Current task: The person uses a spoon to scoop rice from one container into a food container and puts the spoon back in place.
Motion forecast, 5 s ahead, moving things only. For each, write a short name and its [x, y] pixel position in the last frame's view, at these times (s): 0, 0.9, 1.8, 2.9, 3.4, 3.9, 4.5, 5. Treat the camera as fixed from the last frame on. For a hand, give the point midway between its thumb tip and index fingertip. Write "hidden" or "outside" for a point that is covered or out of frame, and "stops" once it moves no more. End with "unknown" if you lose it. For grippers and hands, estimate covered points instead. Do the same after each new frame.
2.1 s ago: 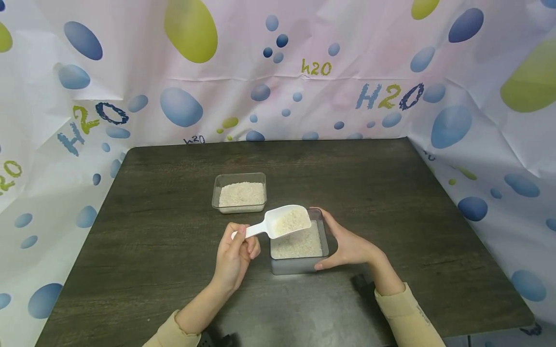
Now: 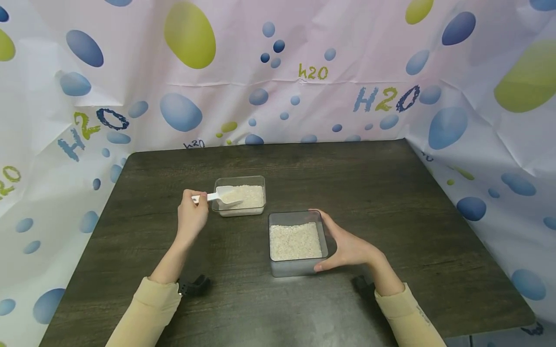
white plastic scoop: [224, 196] [236, 188] [283, 229] [285, 237] [291, 236] [290, 238] [281, 231] [279, 230]
left hand: [202, 195] [216, 185] [279, 225] [273, 229] [270, 229] [263, 238] [250, 241] [248, 241]

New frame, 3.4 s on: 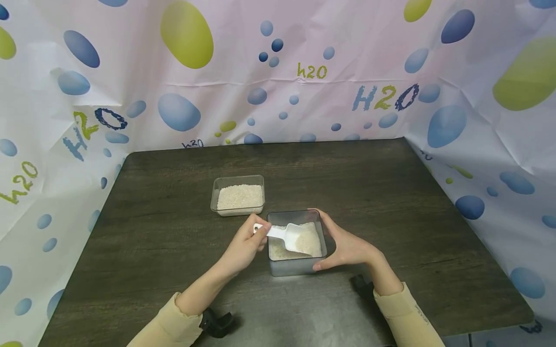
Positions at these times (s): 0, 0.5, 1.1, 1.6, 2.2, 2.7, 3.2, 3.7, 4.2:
white plastic scoop: [290, 235] [288, 237] [279, 231] [278, 229] [257, 208] [232, 192] [228, 195] [233, 195] [235, 189]
left hand: [269, 229] [262, 237] [249, 240] [247, 240] [224, 221] [204, 203] [204, 204] [212, 197] [217, 184]

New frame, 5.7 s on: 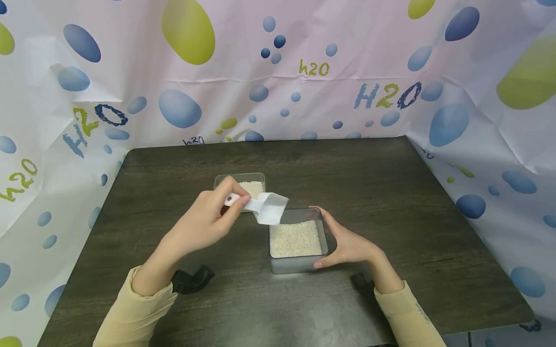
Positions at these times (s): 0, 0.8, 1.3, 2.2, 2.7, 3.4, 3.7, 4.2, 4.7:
white plastic scoop: [262, 206] [287, 227] [279, 231] [289, 230] [281, 222] [279, 220] [271, 215] [240, 193] [227, 191]
left hand: [246, 202] [282, 229] [275, 223] [267, 222] [252, 222] [249, 221] [239, 218] [209, 203] [201, 198]

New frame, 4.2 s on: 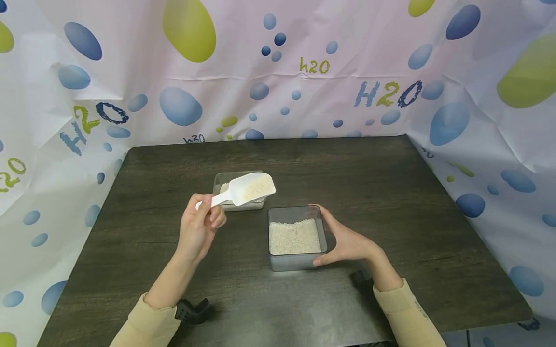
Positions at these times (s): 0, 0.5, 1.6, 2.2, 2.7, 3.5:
white plastic scoop: [241, 191] [227, 190] [222, 185] [222, 179] [256, 200] [287, 230]
left hand: [209, 200] [201, 196] [206, 179] [210, 176] [230, 194] [271, 222]

